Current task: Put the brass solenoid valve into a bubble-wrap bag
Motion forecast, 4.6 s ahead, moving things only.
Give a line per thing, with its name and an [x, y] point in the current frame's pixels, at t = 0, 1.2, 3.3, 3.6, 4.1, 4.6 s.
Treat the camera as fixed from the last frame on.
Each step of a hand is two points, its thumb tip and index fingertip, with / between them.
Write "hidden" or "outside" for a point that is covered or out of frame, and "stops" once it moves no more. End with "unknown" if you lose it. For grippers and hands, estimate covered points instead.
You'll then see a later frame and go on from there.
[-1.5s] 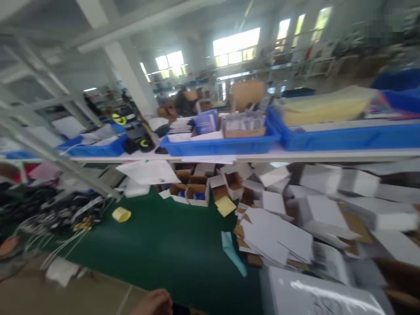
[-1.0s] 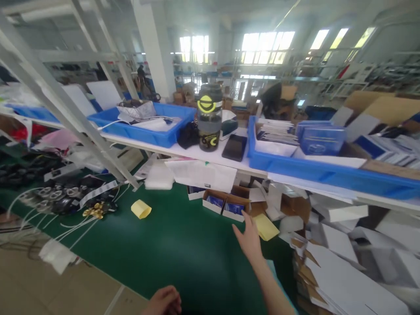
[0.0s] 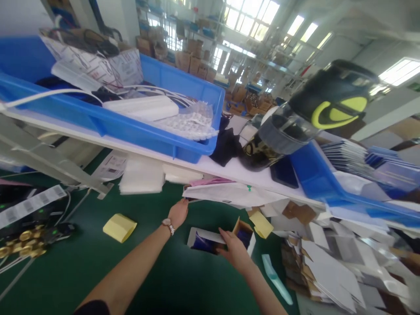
open white carton with blue insert: [205, 242] [220, 278] hidden hidden hidden hidden
open white carton with blue insert: hidden [216, 210] [217, 228] stops
yellow paper pad: [119, 227] [119, 227] [119, 227] [115, 235] [170, 217] [170, 217]
brass valve with black actuator: hidden hidden [48, 205] [48, 205] [49, 201] [51, 215]
left hand: [186, 209]/[188, 203] outside/[194, 295] [36, 269]/[38, 259] [34, 262]/[40, 254] [39, 212]/[34, 200] [45, 223]/[53, 210]
right hand: [225, 248]/[219, 230] [224, 224]/[225, 219] [166, 258]/[173, 241] [114, 248]/[122, 223] [113, 239]/[114, 221] [55, 262]/[51, 260]

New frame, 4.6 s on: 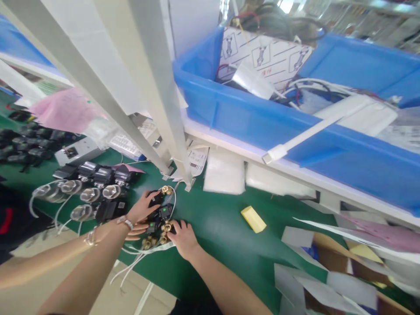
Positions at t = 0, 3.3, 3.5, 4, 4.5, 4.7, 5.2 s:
brass valve with black actuator: [160, 196] [225, 222] stops
brass valve with black actuator: [167, 230] [219, 251] stops
right hand: [173, 238]/[168, 235] outside outside unknown

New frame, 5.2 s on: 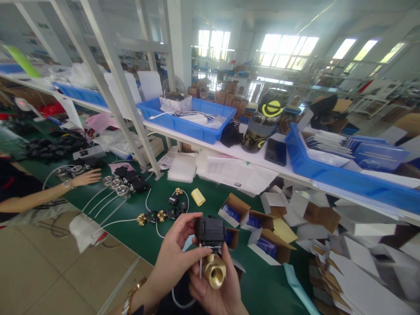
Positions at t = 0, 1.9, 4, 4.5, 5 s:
brass valve with black actuator: [213, 248] [185, 242] hidden hidden [205, 250]
clear bubble-wrap bag: hidden hidden [184, 164] [184, 188] [194, 222]
clear bubble-wrap bag: hidden hidden hidden [175, 169] [199, 209]
left hand: [209, 249]/[201, 217] [185, 229]/[182, 223] [183, 170]/[180, 171] [194, 202]/[195, 204] [191, 239]/[186, 247]
right hand: [220, 244]/[195, 249] [198, 260]/[198, 277] unknown

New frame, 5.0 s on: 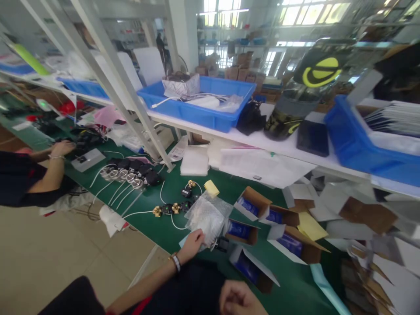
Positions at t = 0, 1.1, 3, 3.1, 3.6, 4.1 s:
brass valve with black actuator: [221, 246] [211, 247] [202, 227] [211, 237] [209, 225] [206, 258]
clear bubble-wrap bag: [207, 217] [200, 219] [212, 233] stops
clear bubble-wrap bag: [213, 219] [224, 230] stops
left hand: [205, 234]/[201, 242] [183, 222]/[180, 232] [202, 220]/[197, 210] [203, 224]/[202, 214] [217, 227]/[208, 218] [208, 244]/[208, 260]
right hand: [223, 305]/[220, 306] [219, 252]/[214, 242] [221, 256]/[225, 270] [239, 226]/[239, 242] [219, 249]/[207, 244] [215, 284]/[210, 287]

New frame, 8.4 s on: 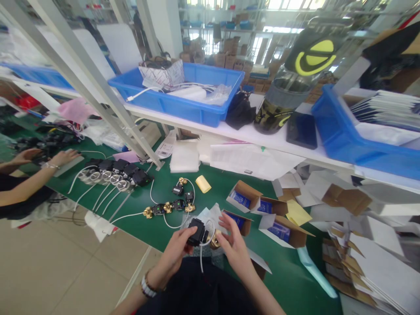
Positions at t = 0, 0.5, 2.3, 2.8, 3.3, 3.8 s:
brass valve with black actuator: [204, 234] [199, 223] hidden hidden hidden [229, 254]
clear bubble-wrap bag: [209, 241] [209, 241] [209, 241] [209, 241] [196, 231] [173, 242]
left hand: [199, 227]/[198, 237] [192, 218]/[192, 222] unknown
right hand: [218, 234]/[222, 215] [204, 258]/[207, 270] [172, 229]/[173, 217] unknown

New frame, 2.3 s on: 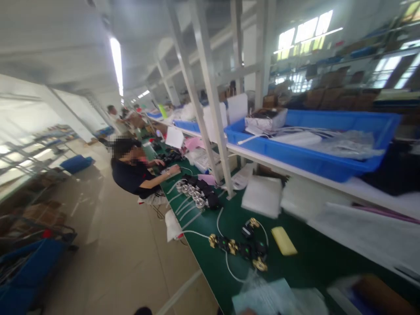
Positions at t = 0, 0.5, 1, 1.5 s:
clear bubble-wrap bag: [269, 296] [269, 296] [273, 301] [249, 295]

